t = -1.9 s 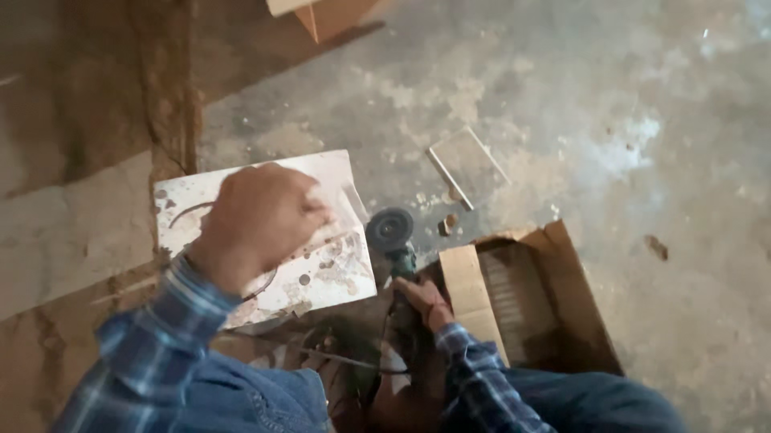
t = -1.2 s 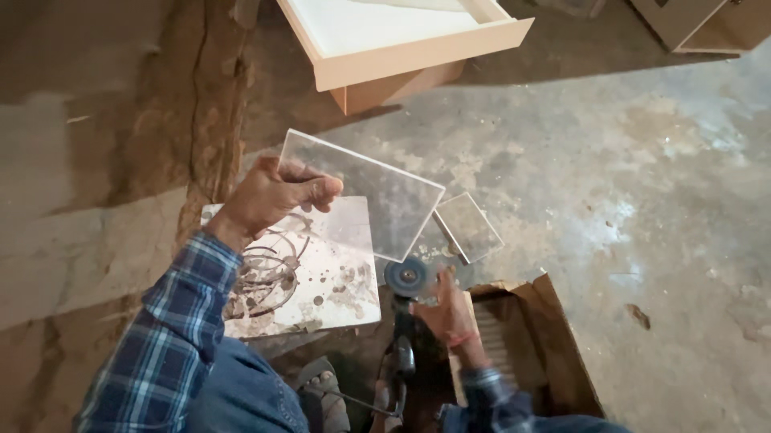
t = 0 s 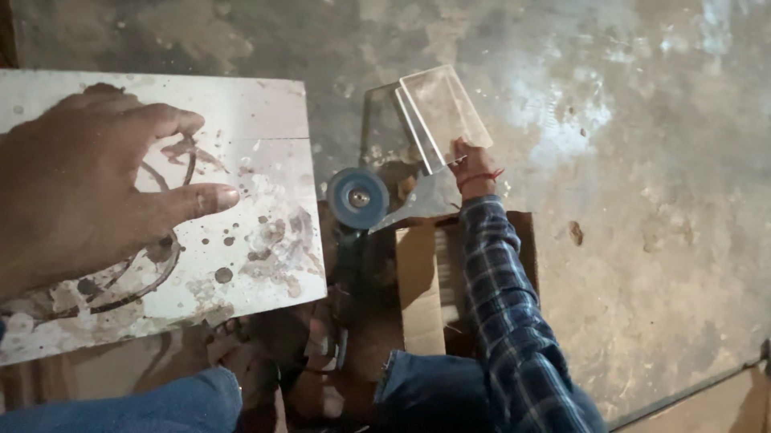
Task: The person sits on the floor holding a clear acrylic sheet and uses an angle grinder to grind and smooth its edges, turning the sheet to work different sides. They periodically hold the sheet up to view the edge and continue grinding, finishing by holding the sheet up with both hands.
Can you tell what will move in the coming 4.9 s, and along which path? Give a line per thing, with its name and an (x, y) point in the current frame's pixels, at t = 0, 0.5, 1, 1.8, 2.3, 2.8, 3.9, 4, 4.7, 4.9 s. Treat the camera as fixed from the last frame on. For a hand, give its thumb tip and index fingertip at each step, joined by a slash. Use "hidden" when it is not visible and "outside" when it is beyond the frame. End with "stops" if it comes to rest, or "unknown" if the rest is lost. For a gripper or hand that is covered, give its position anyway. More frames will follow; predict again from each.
clear acrylic sheet: (446, 114) (446, 119) (443, 119) (434, 128) stops
left hand: (226, 204)/(179, 131) (217, 210)/(180, 133) (223, 210)/(188, 135) (246, 170)/(181, 56) (328, 61)/(342, 66) outside unknown
right hand: (462, 132)/(460, 131) (458, 137)/(457, 137) (458, 138)/(457, 137) (534, 105)/(538, 103) (304, 125)/(312, 85) (541, 126)/(549, 85) (471, 274)/(475, 261) (454, 288)/(457, 277) (448, 273)/(470, 253) (453, 284)/(475, 249)

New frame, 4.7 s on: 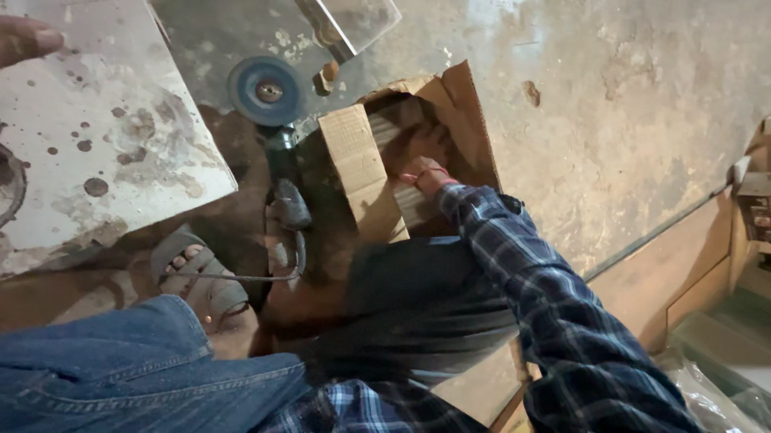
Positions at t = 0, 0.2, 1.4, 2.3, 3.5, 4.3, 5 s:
clear acrylic sheet: hidden hidden (272, 79) outside outside outside outside
left hand: (99, 54)/(69, 8) (92, 52)/(68, 7) (142, 16)/(91, 32) outside outside outside outside
right hand: (404, 162)/(422, 134) (412, 173)/(426, 129) (341, 135)/(367, 19) (136, 39)/outside (108, 20)/outside (111, 18)/outside (126, 29)/outside

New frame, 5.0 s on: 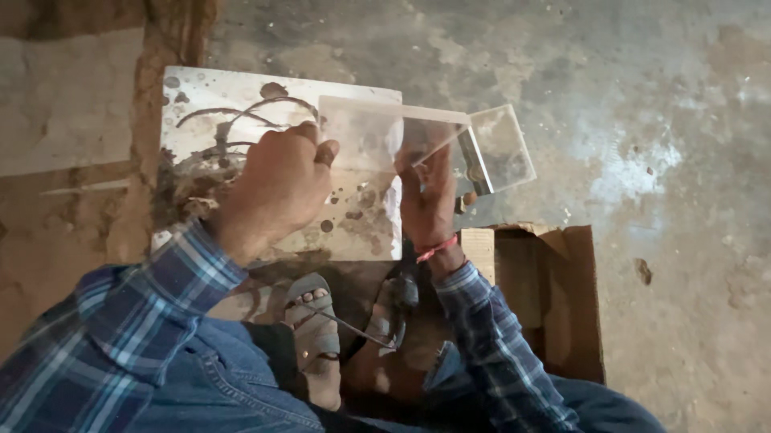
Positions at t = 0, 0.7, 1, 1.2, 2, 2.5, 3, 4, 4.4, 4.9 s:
clear acrylic sheet: (388, 135) (385, 134) (409, 142) (413, 144) (400, 153) (413, 140) (454, 96) (505, 121) (490, 124) (440, 137)
left hand: (331, 149)/(312, 163) (373, 153)/(357, 99) (417, 160)/(422, 56) (409, 154)/(388, 99) (401, 151)/(368, 136) (411, 146)/(388, 131) unknown
right hand: (403, 165)/(422, 130) (406, 163)/(420, 131) (407, 168)/(423, 135) (411, 170)/(432, 138) (404, 191)/(436, 158) (420, 160)/(424, 145) (463, 145)/(470, 131) (508, 158)/(506, 149) (489, 166)/(495, 157) (428, 169)/(455, 138)

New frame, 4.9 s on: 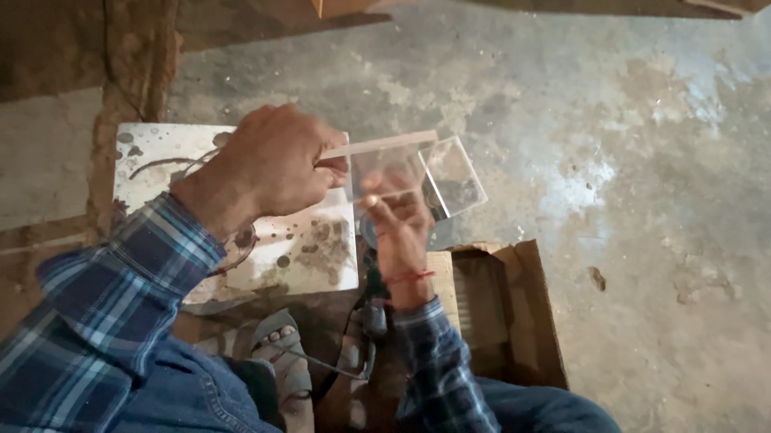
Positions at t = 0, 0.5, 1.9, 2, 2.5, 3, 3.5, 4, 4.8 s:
angle grinder: (371, 277) (371, 277) (371, 277) (371, 277) (371, 277) (381, 264) (418, 263) (457, 349) (451, 309)
clear acrylic sheet: (376, 171) (348, 184) (338, 187) (345, 187) stops
left hand: (334, 179)/(337, 179) (316, 182)/(317, 177) (338, 202)/(324, 172) (342, 203)/(331, 175) (353, 202)/(333, 193) (350, 198)/(328, 195) (352, 198)/(333, 193) (347, 193)/(332, 188) (352, 197)/(334, 191)
right hand: (370, 199)/(392, 170) (374, 196)/(380, 180) (374, 193)/(372, 184) (369, 200)/(373, 185) (379, 218)/(400, 194) (368, 285)/(364, 287) (402, 282)/(395, 281) (453, 378)/(445, 351) (469, 307)/(429, 321)

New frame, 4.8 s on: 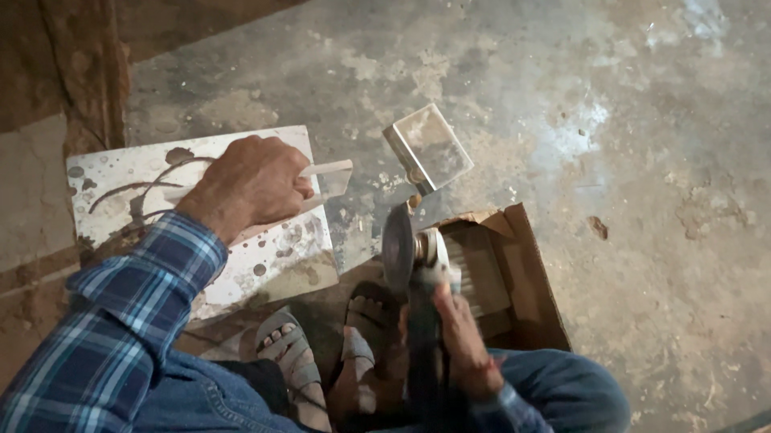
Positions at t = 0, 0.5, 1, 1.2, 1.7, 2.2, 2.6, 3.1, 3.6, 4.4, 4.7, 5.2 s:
angle grinder: (425, 289) (404, 246) (406, 240) (405, 239) (402, 241) (395, 243) (394, 242) (391, 243) (391, 243) (403, 236) stops
right hand: (445, 283)/(410, 302) (415, 225)/(391, 256) (417, 228)/(392, 243) (414, 229)/(391, 244) (406, 227)/(387, 245) (399, 228)/(385, 245) (396, 227)/(384, 240) (391, 230)/(381, 242) (390, 229)/(382, 240) (406, 226)/(390, 237) (407, 227)/(392, 239) (399, 229)/(386, 240)

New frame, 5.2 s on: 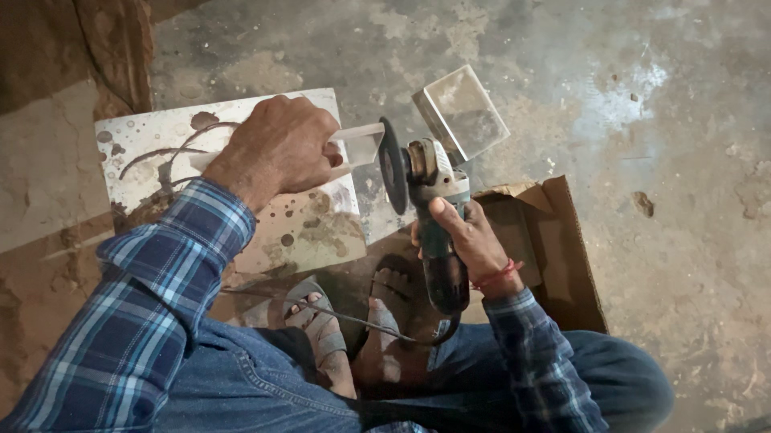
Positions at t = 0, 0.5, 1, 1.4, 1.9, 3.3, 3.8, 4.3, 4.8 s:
angle grinder: (436, 212) (430, 215) (425, 218) (427, 216) (440, 208) (422, 229) (444, 219) stops
clear acrylic sheet: (316, 155) (316, 153) (316, 153) (316, 153) (316, 153) (320, 158) (329, 171) (316, 168) (309, 177)
left hand: (339, 164)/(318, 151) (334, 161)/(319, 153) (334, 160)/(314, 155) (332, 159)/(314, 155) (331, 162)/(319, 152) (335, 160)/(318, 152) (334, 181)/(323, 169) (324, 178)/(329, 169) (320, 185)/(318, 175)
right hand: (436, 201)/(419, 212) (428, 204)/(417, 211) (421, 206)/(411, 219) (424, 204)/(413, 217) (439, 198)/(424, 207) (411, 218)/(417, 236) (428, 217)/(426, 216) (435, 213)/(430, 218) (435, 213)/(430, 218)

